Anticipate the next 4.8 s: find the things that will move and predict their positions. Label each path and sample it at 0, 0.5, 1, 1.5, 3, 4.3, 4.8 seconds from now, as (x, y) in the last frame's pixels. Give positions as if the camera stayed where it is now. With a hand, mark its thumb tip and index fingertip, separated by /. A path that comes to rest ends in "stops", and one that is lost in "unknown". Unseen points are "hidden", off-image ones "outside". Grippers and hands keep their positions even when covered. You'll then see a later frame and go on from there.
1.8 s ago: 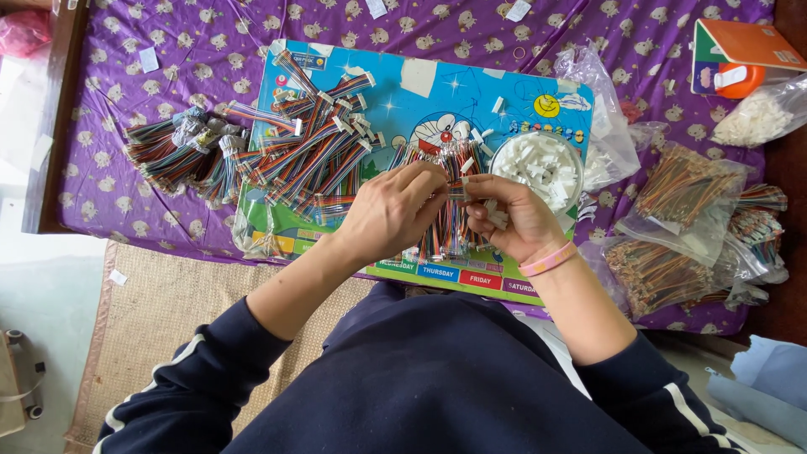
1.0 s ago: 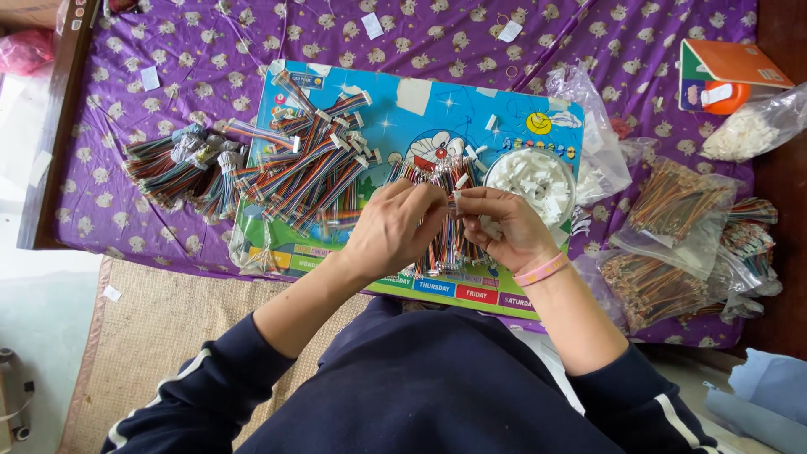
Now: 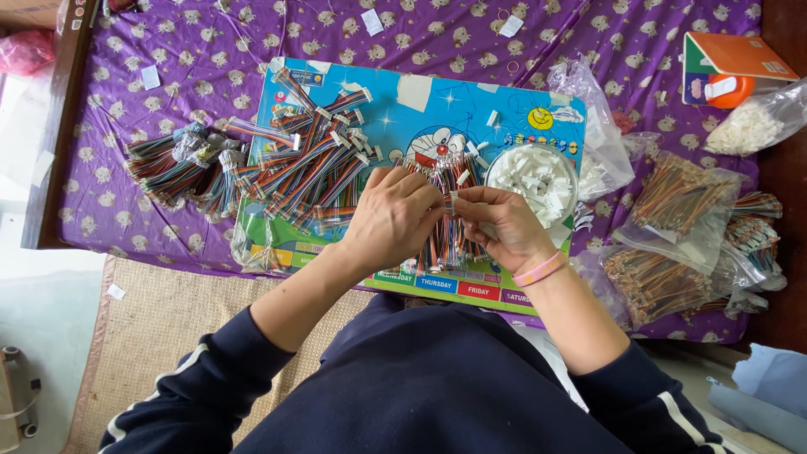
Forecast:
multicolored ribbon cable: (382, 212) (382, 220) (338, 188) stops
multicolored ribbon cable: hidden hidden hidden (394, 220) (408, 189) (416, 259) (401, 242)
small white connector housing: (454, 201) (448, 202) (377, 158) stops
left hand: (444, 209)/(434, 207) (442, 212)/(434, 213) (391, 223)/(378, 228) (395, 263)/(386, 274) (418, 175)/(426, 178) (457, 229)/(453, 243) (430, 204)/(434, 212)
right hand: (459, 206)/(452, 199) (449, 210)/(447, 201) (471, 201)/(460, 196) (423, 249)/(420, 259) (432, 256)/(428, 258) (451, 198)/(442, 195) (470, 204)/(442, 184)

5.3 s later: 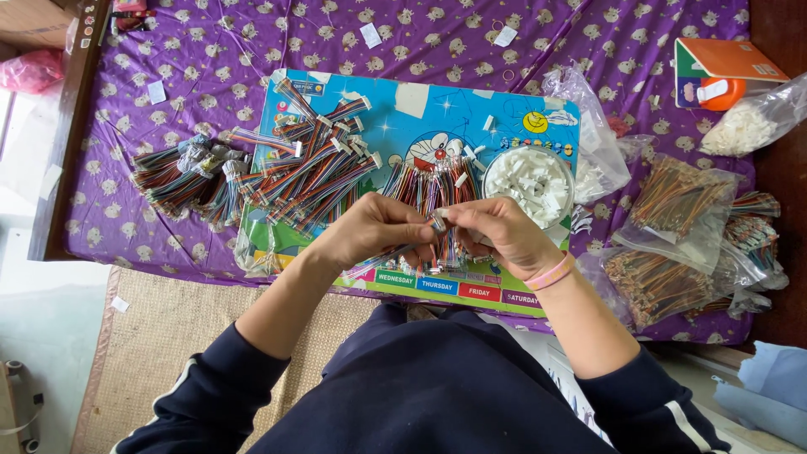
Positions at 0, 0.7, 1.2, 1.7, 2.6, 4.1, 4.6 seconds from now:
multicolored ribbon cable: (391, 250) (388, 252) (387, 252) (384, 247) (385, 244) (389, 231) (388, 233)
small white connector housing: (443, 213) (451, 219) (452, 225) (451, 230) (448, 231) (453, 221) (452, 221)
left hand: (437, 235)/(437, 241) (438, 245)/(441, 249) (439, 245)/(441, 251) (437, 244)/(436, 248) (440, 238)/(435, 246) (442, 218)/(445, 231) (437, 222)/(439, 241)
right hand: (454, 215)/(438, 211) (457, 224)/(447, 213) (459, 230)/(449, 219) (458, 235)/(449, 226) (448, 231)/(448, 227) (455, 227)/(451, 219) (450, 227)/(450, 220)

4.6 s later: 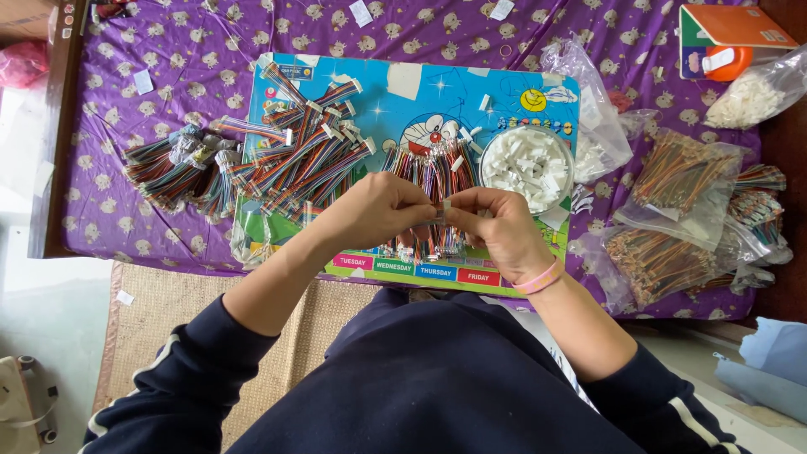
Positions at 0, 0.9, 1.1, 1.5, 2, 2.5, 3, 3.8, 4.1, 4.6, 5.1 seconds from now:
multicolored ribbon cable: (381, 223) (379, 217) (383, 220) (378, 219) (378, 202) (384, 204) (326, 149) stops
multicolored ribbon cable: hidden hidden hidden hidden hidden hidden hidden (414, 179) (443, 151) (429, 150) (417, 231)
small white connector housing: (446, 208) (444, 201) (445, 202) (439, 205) (443, 196) (445, 200) (417, 174) (368, 130) stops
left hand: (431, 210)/(433, 230) (435, 209)/(427, 223) (437, 211)/(435, 229) (429, 212)/(420, 224) (429, 204)/(424, 201) (428, 203)/(429, 204) (369, 150)/(366, 136) (423, 194)/(438, 207) (440, 206)/(435, 217) (440, 180)/(448, 191) (457, 177)/(459, 190)
right hand: (445, 214)/(445, 207) (442, 207)/(442, 200) (446, 208)/(444, 203) (436, 213)/(436, 204) (447, 201)/(443, 199) (449, 202)/(444, 199) (469, 192)/(461, 191) (425, 220)/(421, 232) (439, 217)/(429, 220) (433, 223)/(432, 232) (469, 174)/(465, 194)

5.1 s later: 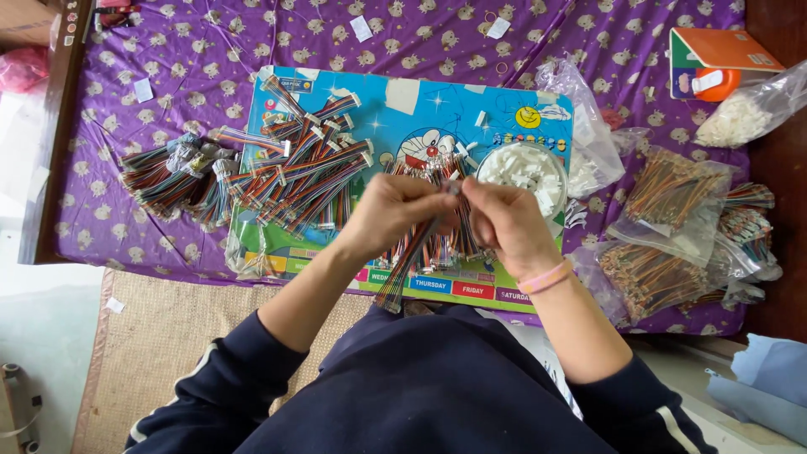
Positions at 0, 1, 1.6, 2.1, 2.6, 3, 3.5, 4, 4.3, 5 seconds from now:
multicolored ribbon cable: (414, 247) (392, 244) (383, 249) (376, 247) stops
small white connector housing: hidden (446, 201) (439, 213) (445, 223) (444, 230) (443, 234) (441, 236) (440, 241) (441, 239) (435, 246)
left hand: (454, 196)/(456, 208) (429, 208)/(437, 212) (430, 230)/(437, 233) (424, 243)/(427, 247) (426, 246)/(427, 250) (426, 248)/(427, 252) (426, 251)/(427, 254) (426, 252)/(430, 257) stops
right hand: (466, 192)/(462, 211) (457, 205)/(447, 191) (449, 220)/(439, 214) (450, 227)/(441, 219) (450, 237)/(438, 224) (448, 239)/(438, 228) (450, 240)/(440, 230) (444, 247)/(438, 238) (445, 244)/(440, 238) (435, 253)/(434, 244)

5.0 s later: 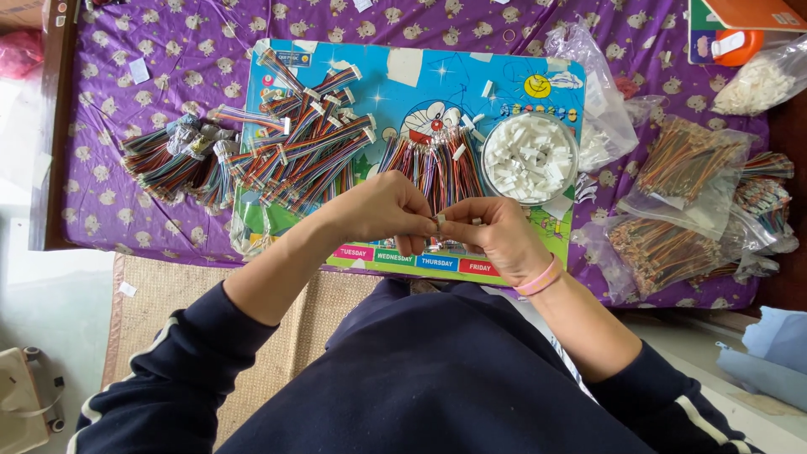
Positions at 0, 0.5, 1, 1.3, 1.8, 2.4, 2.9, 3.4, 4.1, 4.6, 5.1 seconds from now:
multicolored ribbon cable: (378, 230) (378, 228) (383, 224) (384, 219) (383, 213) (380, 198) (375, 190) (366, 201) (312, 169) stops
multicolored ribbon cable: hidden hidden hidden hidden hidden hidden hidden hidden (382, 185) (446, 176) (455, 150)
small white connector housing: (441, 222) (449, 213) (448, 212) (448, 208) (449, 209) (452, 195) (450, 193) (439, 198) (353, 137) stops
left hand: (433, 228)/(438, 237) (429, 208)/(435, 221) (433, 204)/(434, 217) (436, 211)/(442, 225) (438, 217)/(438, 230) (441, 198)/(435, 191) (439, 199)/(429, 199) (435, 204)/(428, 206) (387, 202)/(370, 208) (434, 199)/(410, 219) (446, 190)/(447, 218)
right hand: (441, 229)/(440, 220) (450, 216)/(448, 210) (448, 217)/(446, 211) (445, 215)/(445, 207) (447, 214)/(447, 205) (451, 199)/(449, 192) (452, 198)/(450, 194) (438, 205)/(436, 199) (420, 220)/(415, 230) (420, 215)/(408, 218) (437, 216)/(428, 210)

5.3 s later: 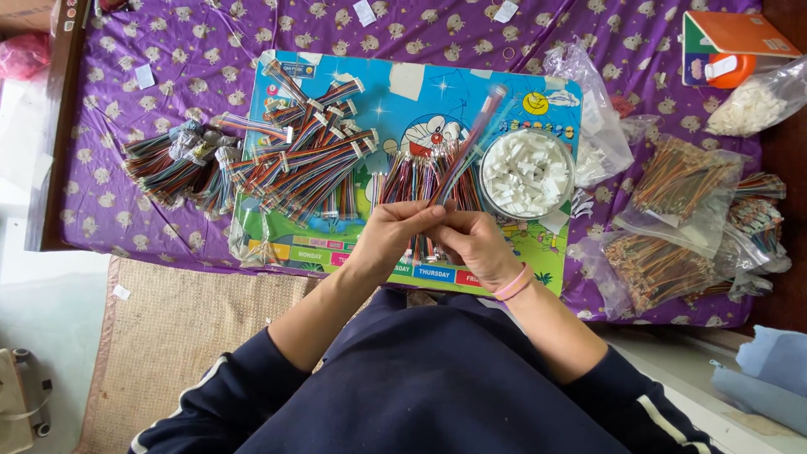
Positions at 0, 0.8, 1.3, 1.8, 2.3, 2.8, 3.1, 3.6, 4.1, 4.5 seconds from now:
multicolored ribbon cable: (459, 161) (410, 191) (422, 249) (414, 255) (413, 253) (408, 262) (401, 264) (402, 248) (397, 255) (394, 249)
left hand: (444, 204)/(454, 215) (406, 155)/(419, 160) (460, 207)/(460, 214) (452, 208)/(451, 214) (454, 213)/(452, 215) (451, 214)/(446, 221) (451, 217)/(450, 224) (448, 207)/(452, 209) (447, 230)/(453, 230) (442, 225)/(446, 228)
right hand: (428, 229)/(422, 234) (430, 256)/(429, 263) (461, 180)/(451, 185) (462, 179)/(457, 204) (453, 170)/(452, 195) (447, 168)/(443, 204) (442, 182)/(439, 202) (448, 180)/(443, 188) (452, 206)/(448, 192) (444, 218)/(437, 202)

